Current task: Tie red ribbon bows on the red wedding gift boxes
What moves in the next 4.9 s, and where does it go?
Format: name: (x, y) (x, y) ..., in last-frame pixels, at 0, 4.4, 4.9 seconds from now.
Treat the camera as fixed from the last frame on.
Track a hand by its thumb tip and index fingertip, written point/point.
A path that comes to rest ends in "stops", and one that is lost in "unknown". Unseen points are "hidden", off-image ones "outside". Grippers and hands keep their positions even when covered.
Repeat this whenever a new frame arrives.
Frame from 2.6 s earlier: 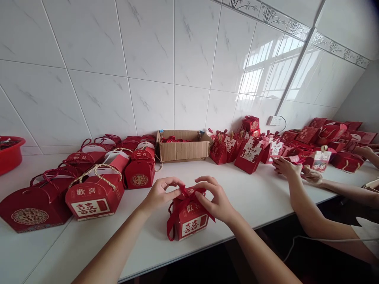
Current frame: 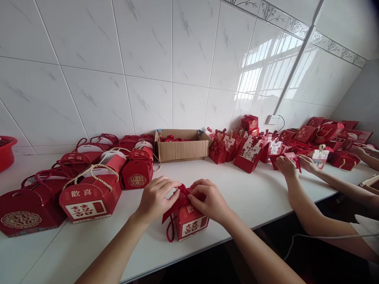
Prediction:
red wedding gift box with red cord handles: (189, 218) (242, 163) (242, 163)
red satin ribbon bow: (184, 193) (244, 155) (244, 155)
right hand: (190, 196)/(191, 200) (219, 201)/(223, 189) (218, 199)/(222, 188)

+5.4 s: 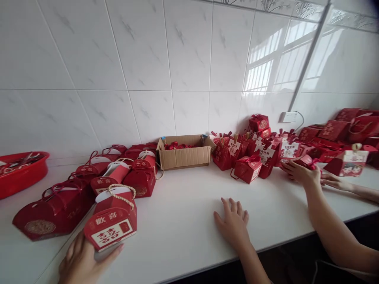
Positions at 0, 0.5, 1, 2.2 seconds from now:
red wedding gift box with gold rope handles: (113, 222) (124, 213) (126, 211) (122, 217)
left hand: (115, 243)/(101, 229) (125, 240)/(116, 230) (121, 239)/(115, 230) (112, 242)/(112, 234)
right hand: (218, 213)/(223, 201) (217, 215)/(222, 202) (219, 215)/(224, 202) (190, 160)/(185, 160)

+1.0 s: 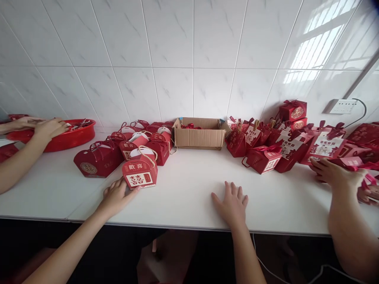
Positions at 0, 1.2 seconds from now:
right hand: (217, 192)/(226, 183) (199, 140)/(195, 139)

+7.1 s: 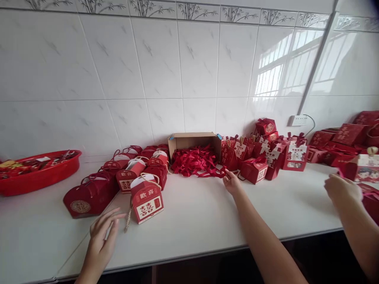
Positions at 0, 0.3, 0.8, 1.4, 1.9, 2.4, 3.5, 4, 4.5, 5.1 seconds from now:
red wedding gift box with gold rope handles: (147, 200) (147, 200) (146, 204) (147, 201) (158, 196) (161, 201) (162, 192) stops
long red satin ribbon: (221, 172) (208, 172) (193, 154) (184, 170) (191, 152) (191, 156) (172, 171) (173, 163) (177, 188) (180, 182)
left hand: (119, 223)/(123, 220) (127, 202)/(127, 194) (145, 178)/(148, 178) (143, 189)/(139, 181) (158, 183)/(152, 178) (157, 188)/(155, 188) (160, 177)/(160, 165) (150, 175)/(150, 172) (165, 183)/(165, 172) (162, 181)/(161, 169)
right hand: (227, 166)/(225, 165) (209, 170)/(210, 170) (197, 139)/(196, 132) (185, 152)/(185, 154) (196, 139)/(192, 139) (187, 138)/(188, 142) (174, 173)/(169, 163) (181, 149)/(184, 152) (174, 181)/(169, 180) (178, 180)/(178, 180)

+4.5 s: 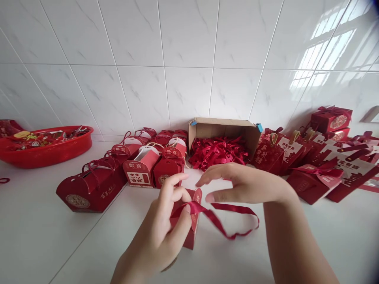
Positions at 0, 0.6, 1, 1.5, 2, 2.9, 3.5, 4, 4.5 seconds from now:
red wedding gift box with gold rope handles: (188, 222) (188, 222) (187, 220) (187, 221) (188, 222) (179, 224) (178, 220) (182, 216) (199, 220)
long red satin ribbon: (216, 219) (223, 208) (233, 213) (231, 211) (230, 210) (210, 215) (214, 187) (252, 196) (221, 213)
left hand: (192, 202)/(191, 180) (186, 197)/(186, 175) (186, 199)/(190, 196) (187, 201)/(191, 199) (186, 201)/(192, 199) (173, 192)/(177, 191) (170, 195)/(166, 182) (167, 195)/(168, 186) (178, 192)/(182, 182)
right hand: (209, 203)/(197, 194) (216, 199)/(215, 198) (219, 200)/(209, 200) (219, 198)/(207, 202) (215, 198)/(203, 202) (187, 197)/(181, 191) (255, 143)/(257, 145) (375, 101)/(305, 109) (194, 188)/(206, 188)

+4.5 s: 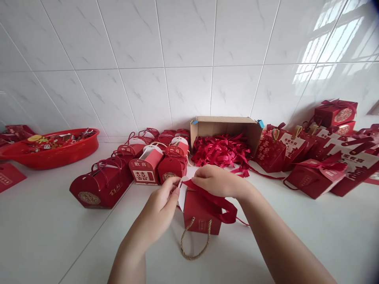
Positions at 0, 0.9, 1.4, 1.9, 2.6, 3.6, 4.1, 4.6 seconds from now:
long red satin ribbon: (222, 205) (219, 208) (219, 210) (197, 189) (200, 187) (206, 185) stops
left hand: (181, 188)/(185, 178) (180, 190)/(187, 179) (183, 185)/(182, 195) (84, 185)/(70, 181) (181, 189)/(181, 194) (186, 188)/(181, 196) (187, 190)/(185, 196) (188, 191)/(186, 197)
right hand: (196, 183)/(208, 183) (194, 185)/(205, 187) (190, 187)/(199, 193) (221, 179)/(221, 181) (225, 182)/(219, 184) (228, 185)/(227, 188) (225, 185)/(222, 189) (226, 186)/(221, 192)

